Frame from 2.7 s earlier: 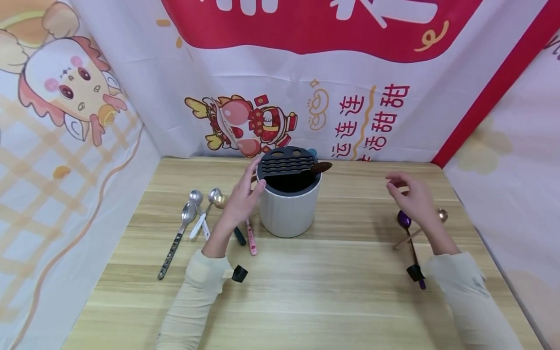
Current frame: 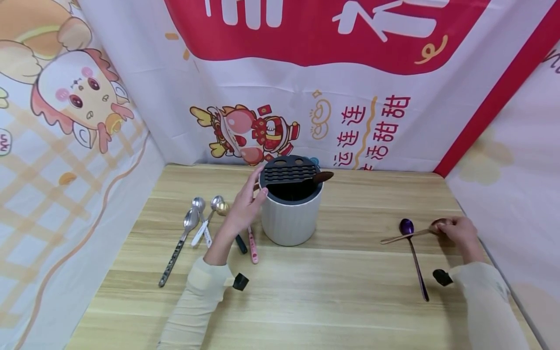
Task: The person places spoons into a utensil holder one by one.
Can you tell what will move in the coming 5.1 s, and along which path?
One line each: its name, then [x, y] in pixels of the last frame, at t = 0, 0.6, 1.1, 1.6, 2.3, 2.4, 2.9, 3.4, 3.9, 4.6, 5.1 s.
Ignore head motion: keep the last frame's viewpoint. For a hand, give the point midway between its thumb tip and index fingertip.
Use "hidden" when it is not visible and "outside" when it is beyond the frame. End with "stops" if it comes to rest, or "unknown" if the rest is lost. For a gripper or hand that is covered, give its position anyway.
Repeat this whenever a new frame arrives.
copper long-handled spoon: [417, 233] [414, 231] [412, 228] [411, 225] [412, 225] [411, 225] [408, 220] [406, 216] [404, 212] [403, 207] [402, 203]
right hand: [438, 227] [430, 222] [428, 216] [429, 210] [425, 206] [425, 205] [422, 199] [421, 195] [420, 190] [421, 183] [419, 174]

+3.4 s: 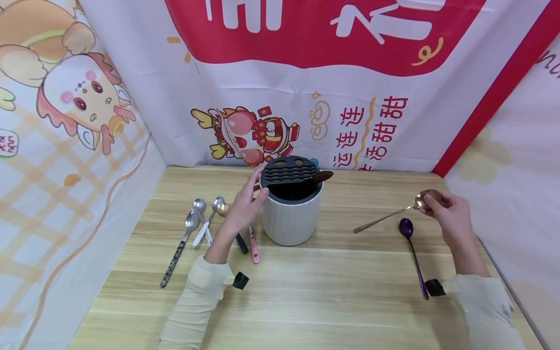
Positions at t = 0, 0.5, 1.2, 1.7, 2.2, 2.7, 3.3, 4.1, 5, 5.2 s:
copper long-handled spoon: [401, 211] [399, 207] [397, 200] [395, 191] [392, 183] [388, 177] [374, 170] [354, 170] [329, 176] [328, 176]
right hand: [419, 194] [418, 189] [418, 182] [416, 173] [415, 164] [412, 156] [399, 149] [371, 149] [333, 157] [333, 156]

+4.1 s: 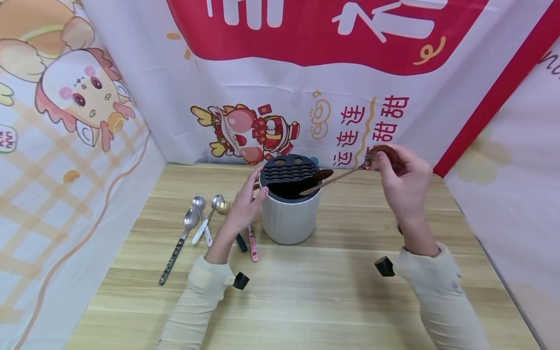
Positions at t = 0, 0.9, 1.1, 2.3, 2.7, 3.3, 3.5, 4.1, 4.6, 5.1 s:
copper long-handled spoon: [354, 169] [328, 175] [328, 175] [323, 176] [320, 179] stops
right hand: [372, 149] [333, 156] [333, 155] [325, 162] [317, 166] [308, 174] [313, 177] [359, 183] [385, 194] [396, 205]

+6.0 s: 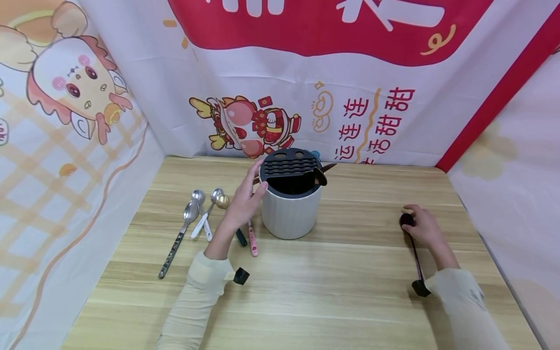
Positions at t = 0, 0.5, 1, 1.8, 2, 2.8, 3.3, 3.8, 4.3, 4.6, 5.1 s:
purple long-handled spoon: [415, 250] [414, 250] [414, 252] [411, 251] [407, 246] [394, 227] [391, 216] [388, 205] [387, 195] [379, 190] [370, 176]
right hand: [399, 215] [400, 218] [402, 220] [404, 218] [405, 213] [406, 198] [409, 191] [411, 183] [410, 172] [404, 166] [397, 152]

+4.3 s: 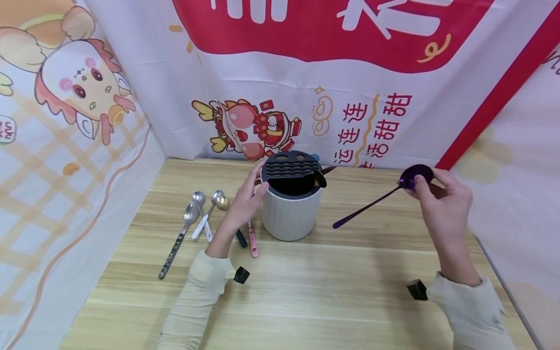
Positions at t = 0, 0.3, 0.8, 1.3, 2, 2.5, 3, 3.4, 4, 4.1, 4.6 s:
purple long-handled spoon: [386, 195] [379, 191] [370, 177] [356, 166] [338, 166] [324, 171] [312, 170] [305, 173] stops
right hand: [409, 174] [402, 168] [396, 154] [383, 144] [351, 146] [328, 155] [308, 165] [301, 167] [326, 156] [335, 155] [333, 164]

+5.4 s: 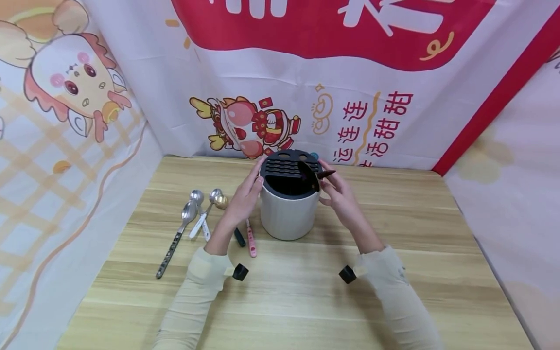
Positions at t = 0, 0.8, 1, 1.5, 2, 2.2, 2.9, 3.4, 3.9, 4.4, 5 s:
pink-handled spoon: [249, 231] [249, 231] [249, 231] [249, 231] [250, 229] [250, 229] [249, 230] [252, 226] [251, 220] [249, 215] [247, 211]
left hand: [259, 164] [258, 167] [250, 173] [240, 196] [242, 202] [244, 204] [244, 205] [244, 198] [240, 189] [236, 185] [230, 178]

